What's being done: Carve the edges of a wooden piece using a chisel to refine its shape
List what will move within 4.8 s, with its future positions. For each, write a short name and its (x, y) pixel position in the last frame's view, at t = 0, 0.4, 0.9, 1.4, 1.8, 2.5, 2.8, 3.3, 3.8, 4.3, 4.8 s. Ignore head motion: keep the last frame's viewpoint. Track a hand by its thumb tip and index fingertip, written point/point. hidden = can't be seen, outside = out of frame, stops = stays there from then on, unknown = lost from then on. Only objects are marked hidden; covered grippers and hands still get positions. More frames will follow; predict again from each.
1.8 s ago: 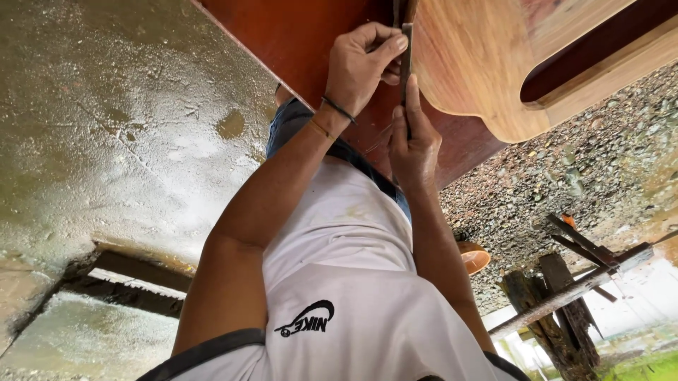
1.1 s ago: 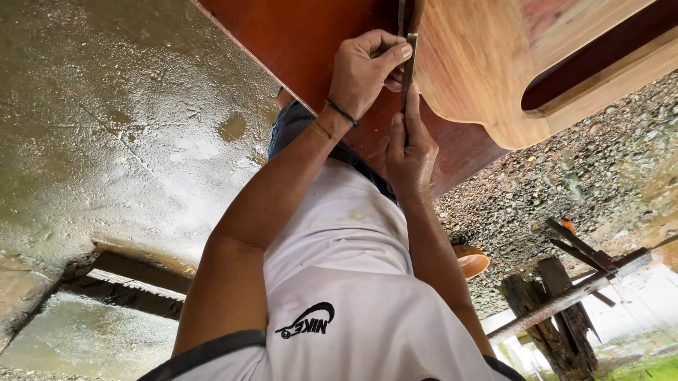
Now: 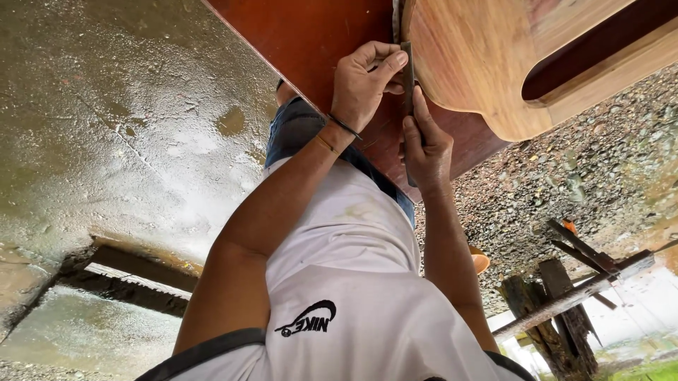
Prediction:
metal chisel with dark handle: (409, 106) (408, 103) (405, 102) (406, 102) (420, 89) (418, 113) (418, 112) (417, 110) (440, 85) (442, 77) (437, 27)
left hand: (403, 56)/(405, 53) (404, 52)/(405, 54) (403, 47)/(405, 50) (404, 45)/(405, 51) (395, 24)/(399, 32) (408, 65)/(407, 65) (410, 64)/(411, 66) (409, 60)/(409, 61) (414, 13)/(406, 34) outside outside
right hand: (408, 120)/(417, 90) (407, 120)/(417, 89) (405, 117)/(417, 85) (405, 116)/(417, 84) (416, 107)/(431, 71) (418, 126)/(424, 96) (419, 126)/(424, 96) (415, 124)/(423, 94) (438, 101)/(455, 62) (435, 97)/(455, 54) (433, 51)/(442, 5)

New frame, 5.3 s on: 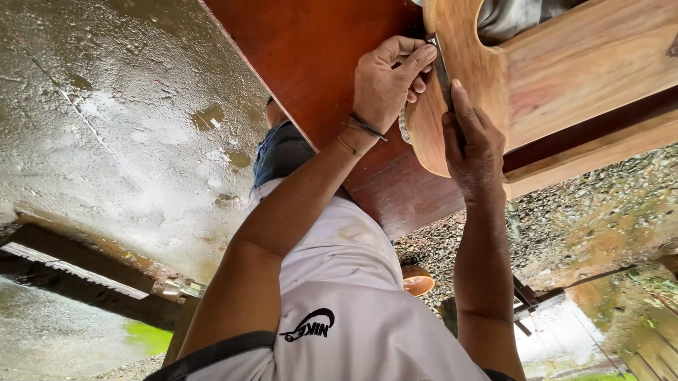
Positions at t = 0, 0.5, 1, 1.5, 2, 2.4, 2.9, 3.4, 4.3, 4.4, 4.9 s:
metal chisel with dark handle: (448, 99) (443, 84) (445, 91) (442, 93) (437, 88) (435, 78) (433, 79) (445, 109) (445, 93) (444, 82) (440, 91)
left hand: (432, 49)/(430, 53) (427, 33)/(429, 40) (431, 37)/(429, 43) (430, 35)/(428, 41) (430, 32)/(429, 35) (430, 22)/(429, 37) (430, 19)/(433, 32) (431, 52)/(431, 60) (432, 37)/(431, 46) (433, 29)/(432, 39) (428, 38)/(430, 47)
right hand: (450, 115)/(456, 83) (445, 102)/(452, 69) (447, 107)/(455, 76) (443, 108)/(452, 75) (438, 106)/(449, 74) (435, 98)/(448, 65) (431, 96)/(447, 62) (446, 121)/(455, 94) (448, 105)/(455, 77) (444, 98)/(453, 68) (442, 104)/(450, 75)

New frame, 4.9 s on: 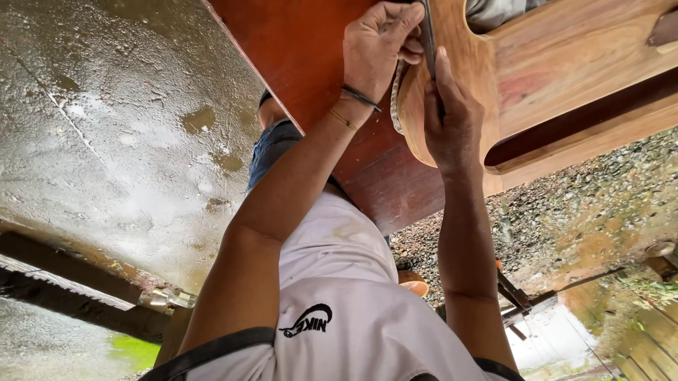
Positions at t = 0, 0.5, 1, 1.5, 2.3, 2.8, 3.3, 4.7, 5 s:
metal chisel with dark handle: (431, 68) (429, 60) (430, 66) (474, 71) (436, 95) (440, 90) (442, 89) (434, 63) (432, 67)
left hand: (419, 11)/(421, 22) outside/(418, 13) (423, 5)/(423, 15) (419, 3)/(416, 3) (417, 30)/(417, 34) (425, 30)/(425, 38) (425, 28)/(426, 38) outside/(420, 8) outside/(420, 7)
right hand: (433, 84)/(442, 52) (430, 80)/(441, 45) (428, 84)/(439, 52) (461, 88)/(466, 56) (436, 119)/(444, 87) (442, 112)/(447, 78) (444, 111)/(450, 75) (434, 88)/(444, 48) (431, 89)/(443, 49)

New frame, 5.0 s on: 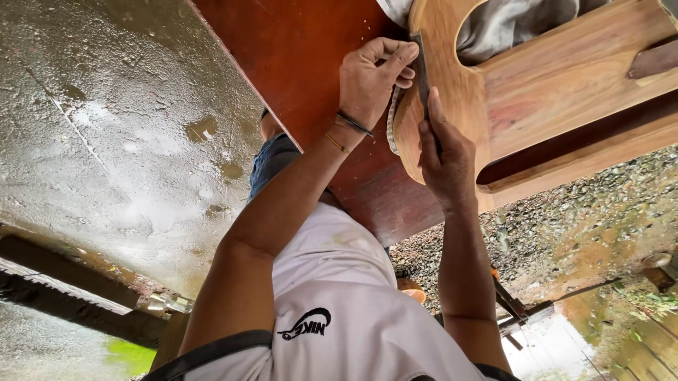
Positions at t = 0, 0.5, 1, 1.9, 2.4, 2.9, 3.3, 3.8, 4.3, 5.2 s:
metal chisel with dark handle: (425, 106) (423, 105) (415, 105) (412, 106) (401, 114) (395, 105) (396, 105) stops
right hand: (424, 125)/(434, 91) (421, 126)/(432, 90) (411, 124)/(425, 89) (409, 124)/(424, 91) (397, 130)/(414, 99) (385, 124)/(406, 97) stops

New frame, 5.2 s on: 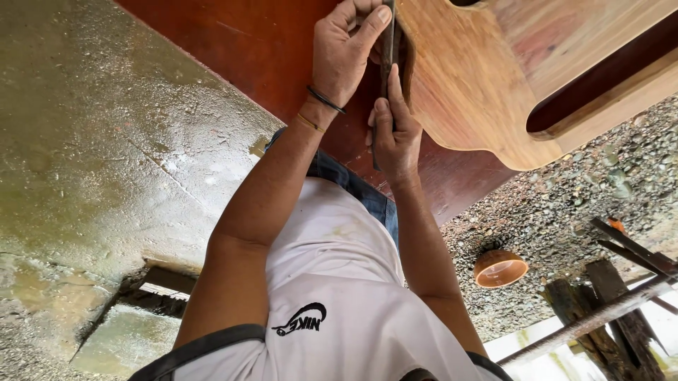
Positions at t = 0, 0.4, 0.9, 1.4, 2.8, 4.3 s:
metal chisel with dark handle: (386, 76) (383, 72) (382, 71) (378, 57) (370, 38) (369, 20)
left hand: (384, 11)/(387, 18) (379, 3)/(383, 12) outside/(384, 11) outside/(362, 21) outside outside
right hand: (382, 104)/(396, 70) (379, 98)/(394, 61) (379, 96)/(393, 60) (376, 83)/(392, 44) (365, 68)/(385, 28) (362, 48)/(383, 9)

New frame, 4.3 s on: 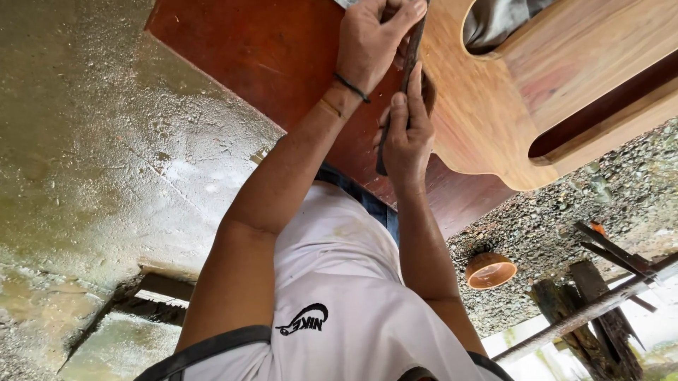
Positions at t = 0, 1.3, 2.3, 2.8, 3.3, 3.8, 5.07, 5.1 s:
metal chisel with dark handle: (408, 76) (411, 108) (408, 100) (437, 122) (435, 116) (431, 117) (422, 112) (423, 112)
left hand: (421, 2)/(407, 35) (411, 46)/(413, 46) (415, 30)/(410, 58) (416, 71)/(415, 62) (412, 58)/(414, 55) (413, 59)/(417, 60) (414, 45)/(414, 49) (414, 45)/(413, 49)
right hand: (398, 97)/(418, 65) (403, 130)/(420, 101) (398, 120)/(419, 93) (438, 142)/(442, 113) (436, 135)/(441, 106) (431, 139)/(436, 110) (422, 133)/(432, 105) (422, 133)/(432, 105)

